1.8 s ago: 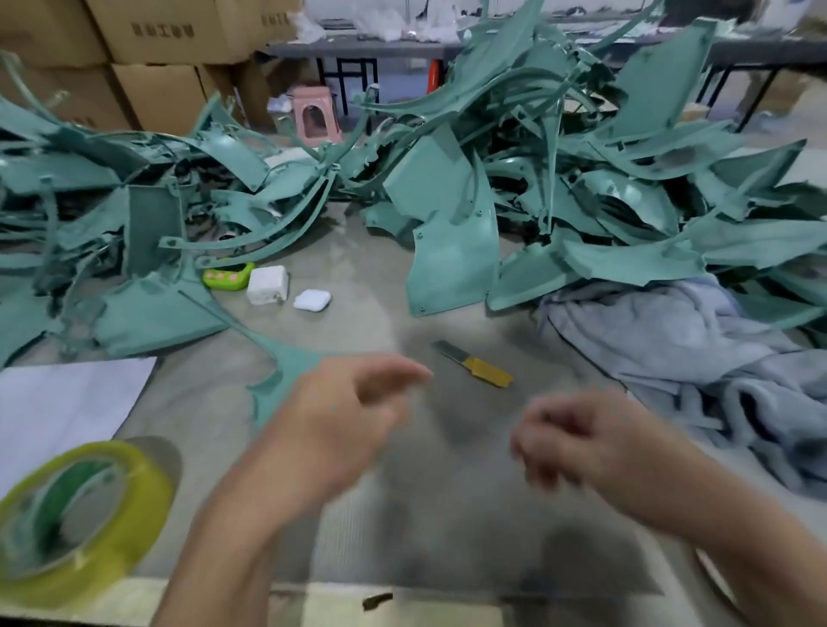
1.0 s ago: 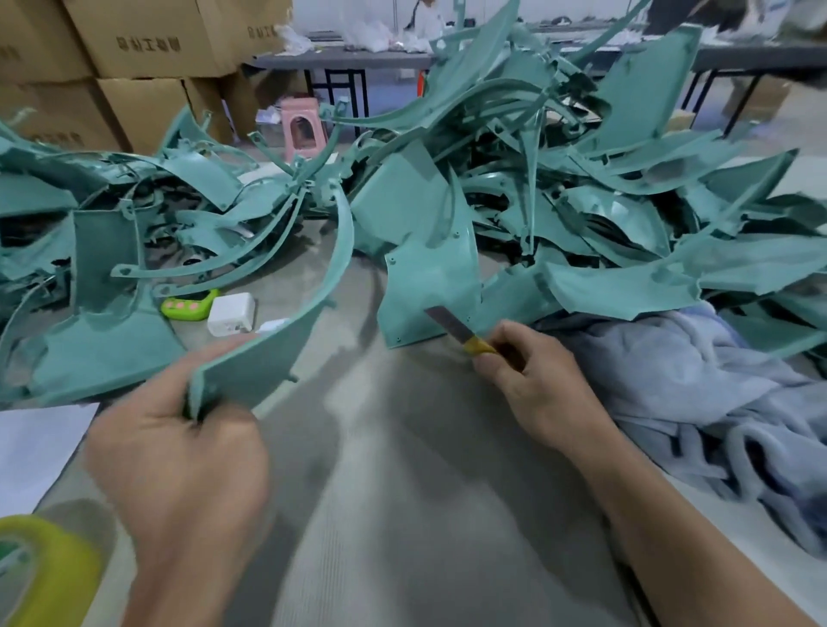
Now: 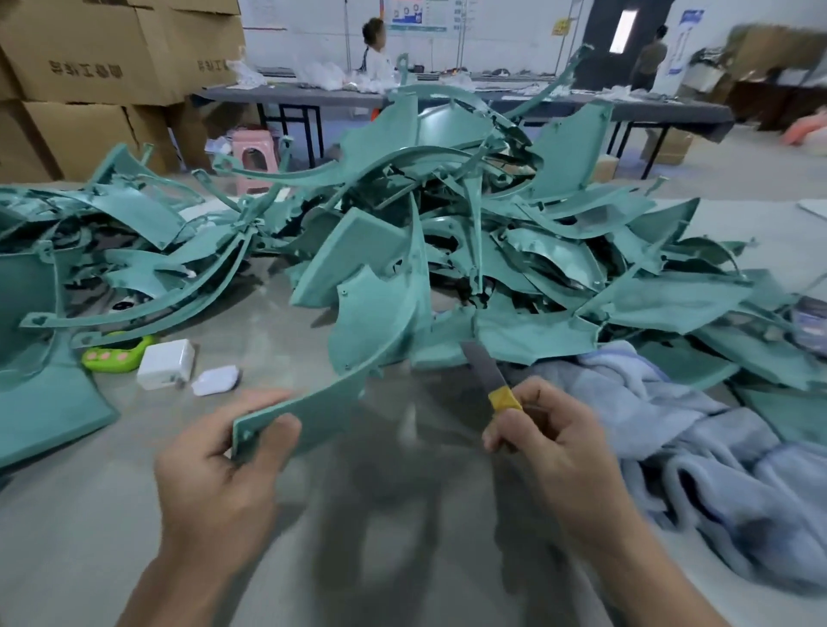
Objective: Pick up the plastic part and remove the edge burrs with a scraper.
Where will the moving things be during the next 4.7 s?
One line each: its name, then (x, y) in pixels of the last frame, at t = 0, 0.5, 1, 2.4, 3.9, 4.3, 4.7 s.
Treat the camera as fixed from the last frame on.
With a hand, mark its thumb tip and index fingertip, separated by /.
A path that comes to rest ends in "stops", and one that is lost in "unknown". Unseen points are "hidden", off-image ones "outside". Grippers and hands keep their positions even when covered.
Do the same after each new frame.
green plastic part with long curved arm: (323, 403) (325, 390) (360, 401) (404, 379) (330, 382) (337, 386) (337, 392)
scraper with yellow handle: (498, 388) (493, 306) (548, 226) (507, 350) (455, 364) (469, 364) (475, 365)
green plastic part with long curved arm: (532, 336) (528, 291) (523, 251) (536, 267) stops
left hand: (287, 415)/(287, 386) (297, 431)/(295, 421) (352, 425)/(339, 399) (390, 394)/(384, 407) (315, 405)/(313, 378) (321, 407)/(323, 381) (318, 416)/(325, 384)
right hand: (497, 415)/(497, 428) (500, 328)/(507, 338) (545, 244)/(555, 257) (509, 377)/(517, 413) (468, 385)/(484, 415) (477, 386)/(486, 417) (481, 391)/(495, 421)

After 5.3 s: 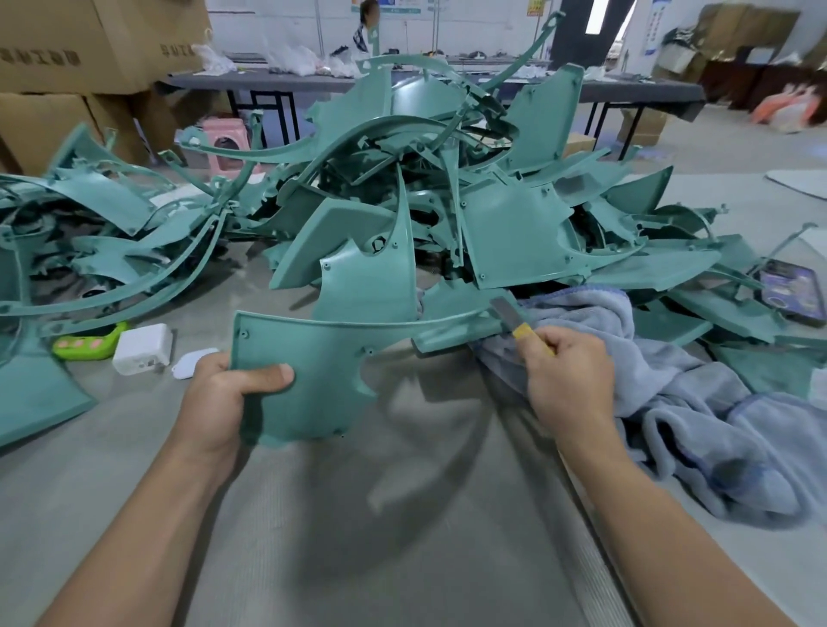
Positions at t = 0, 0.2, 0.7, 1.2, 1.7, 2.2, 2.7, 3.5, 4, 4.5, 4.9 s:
green plastic part with long curved arm: (310, 372) (317, 377) (329, 380) (321, 378) (314, 375) (316, 342) (325, 349) (333, 373) (306, 365) (342, 352) (367, 366)
scraper with yellow handle: (518, 327) (516, 312) (507, 344) (473, 343) (486, 336) (407, 343) (386, 355) (511, 311) (499, 308) (427, 333) (429, 328)
left hand: (294, 387)/(303, 357) (292, 383)/(314, 359) (307, 376)/(325, 365) (302, 376)/(320, 363) (294, 384)/(301, 359) (309, 361)/(305, 354) (321, 363)/(320, 348) (315, 384)/(312, 372) (284, 364)/(291, 349) (320, 367)/(339, 384) (341, 389)/(350, 408)
right hand: (525, 334)/(546, 369) (519, 329)/(532, 365) (514, 347)/(531, 386) (484, 353)/(498, 392) (491, 352)/(502, 380) (410, 366)/(418, 397) (389, 371)/(404, 402) (509, 316)/(511, 352) (495, 327)/(495, 358) (433, 345)/(446, 371) (442, 334)/(450, 361)

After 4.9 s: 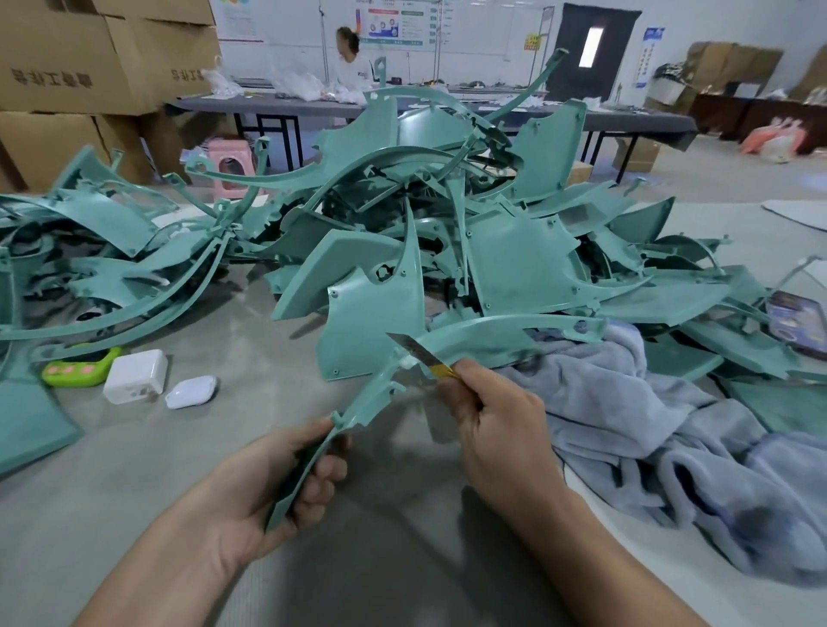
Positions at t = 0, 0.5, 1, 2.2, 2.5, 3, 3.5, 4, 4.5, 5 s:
green plastic part with long curved arm: (368, 401) (354, 388) (355, 386) (352, 403) (346, 397) (325, 387) (326, 366) (347, 376) (327, 372) (373, 377)
scraper with yellow handle: (434, 363) (447, 370) (532, 322) (440, 425) (431, 414) (448, 386) (435, 368) (393, 409) (437, 374) (459, 360)
left hand: (340, 426)/(349, 446) (334, 427)/(347, 443) (329, 414)/(337, 439) (311, 382)/(316, 377) (305, 376)/(314, 358) (284, 386)/(294, 367) (298, 383)/(312, 402) (319, 389)/(332, 414) (286, 369)/(313, 373) (345, 417)/(301, 334)
right hand: (447, 370)/(455, 398) (462, 368)/(457, 384) (536, 341)/(523, 371) (449, 438)/(462, 463) (434, 417)/(440, 448) (455, 400)/(448, 432) (436, 383)/(442, 418) (401, 418)/(408, 451) (434, 391)/(422, 417) (463, 372)/(439, 391)

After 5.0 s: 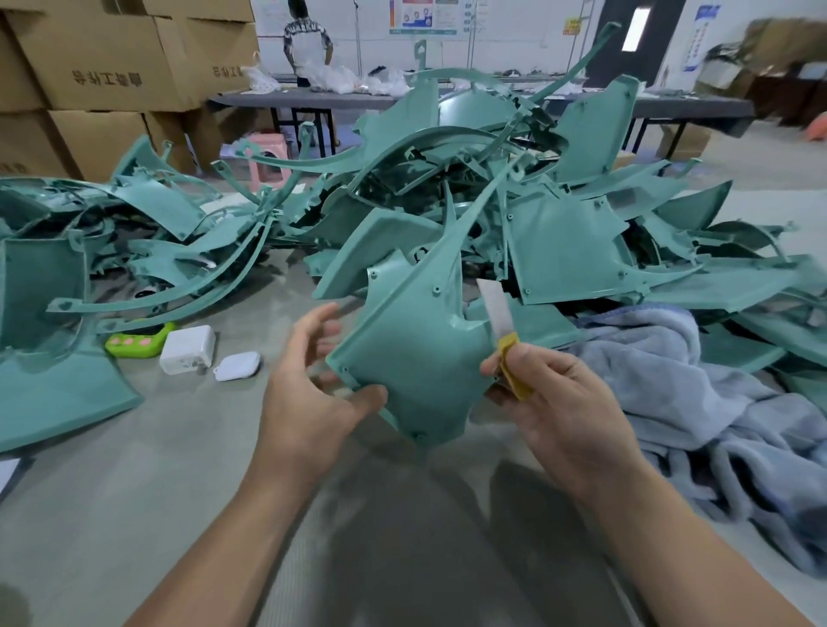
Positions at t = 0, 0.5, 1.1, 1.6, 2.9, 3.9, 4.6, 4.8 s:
green plastic part with long curved arm: (416, 352) (386, 330) (369, 348) (388, 352) (372, 373) (371, 353) stops
scraper with yellow handle: (505, 336) (502, 352) (501, 347) (481, 361) (471, 384) (408, 423) (425, 413) (479, 370)
left hand: (387, 391)/(347, 308) (371, 364)/(375, 343) (382, 385)/(379, 344) (396, 390)/(395, 348) (353, 370)/(368, 350) (312, 346)/(340, 350) (310, 348)/(345, 352) (309, 345)/(339, 343)
right hand: (509, 349)/(483, 367) (493, 363)/(473, 382) (494, 358)/(471, 383) (482, 370)/(476, 410) (482, 394)/(471, 394) (423, 438)/(430, 454) (431, 427)/(442, 455) (481, 390)/(488, 426)

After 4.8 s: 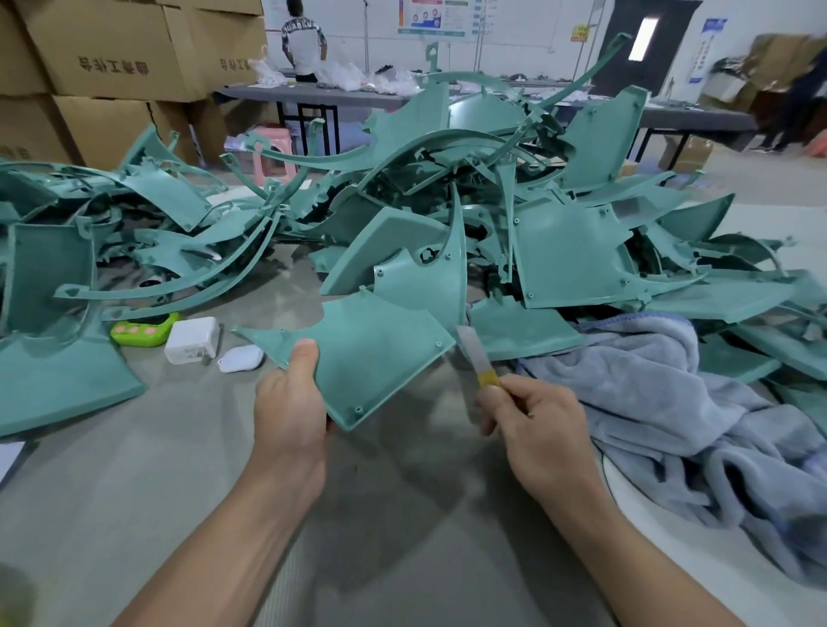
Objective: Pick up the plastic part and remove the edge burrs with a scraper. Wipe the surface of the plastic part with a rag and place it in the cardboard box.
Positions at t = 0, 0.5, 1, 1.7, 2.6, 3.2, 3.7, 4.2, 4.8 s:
green plastic part with long curved arm: (370, 346) (377, 349) (366, 348) (385, 371) (393, 321) (393, 318) (371, 316) (298, 319) (359, 293)
scraper with yellow handle: (483, 370) (407, 436) (490, 368) (489, 428) stops
grey-blue rag: (687, 416) (687, 416) (687, 416) (687, 416) (687, 416) (700, 400) (621, 376) (584, 471) (566, 470)
green plastic part with long curved arm: (519, 330) (519, 330) (519, 330) (519, 330) (519, 330) (524, 385) (475, 388) (488, 354) (488, 354)
left hand: (314, 340)/(344, 339) (319, 345)/(344, 349) (312, 339)/(328, 340) (351, 348)/(367, 343) (380, 362)/(367, 348) (380, 364)/(396, 368) (371, 344)/(384, 312) (336, 366)/(339, 351) (270, 356)/(314, 334)
right hand: (481, 390)/(487, 425) (419, 454)/(434, 466) (486, 380)/(497, 418) (507, 348)/(491, 397) (565, 373)/(603, 311) (651, 284)/(635, 238) (559, 237)/(530, 201) (340, 378)/(335, 320) (327, 357)/(332, 337)

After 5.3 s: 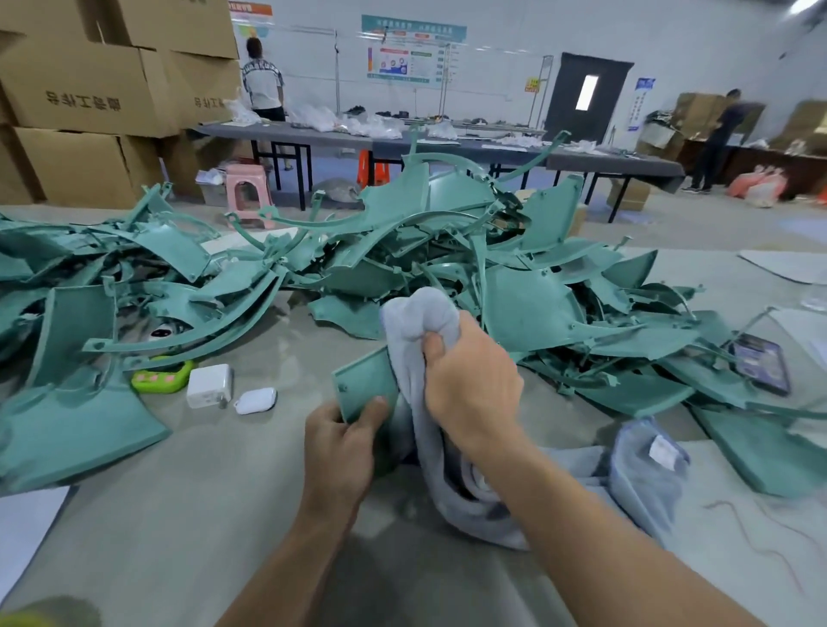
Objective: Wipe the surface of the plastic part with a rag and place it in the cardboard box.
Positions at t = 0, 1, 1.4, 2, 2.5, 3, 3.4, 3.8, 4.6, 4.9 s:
green plastic part with long curved arm: (368, 388) (352, 341) (377, 398) (367, 457) (355, 457) (341, 448) (366, 404) (365, 407) (354, 430) (361, 440)
grey-blue rag: (517, 472) (523, 462) (509, 446) (517, 442) (542, 450) (546, 474) (538, 474) (537, 473) (545, 486) (555, 481)
green plastic part with long curved arm: (455, 395) (429, 399) (423, 348) (419, 326) (433, 338) stops
left hand: (384, 402)/(387, 408) (332, 360)/(316, 388) (327, 437)/(356, 407) (315, 520)/(363, 461) (315, 451)/(301, 422) (321, 430)/(327, 408) (318, 427)/(359, 426) (335, 425)/(362, 414) (337, 430)/(354, 423) (335, 430)/(346, 418)
right hand: (437, 327)/(443, 341) (463, 364)/(496, 380) (462, 338)/(468, 350) (467, 333)/(481, 344) (510, 377)/(513, 379) (376, 445)/(366, 425) (356, 454)/(343, 447) (356, 433)/(335, 420) (390, 469)/(390, 464) (429, 454)/(427, 455)

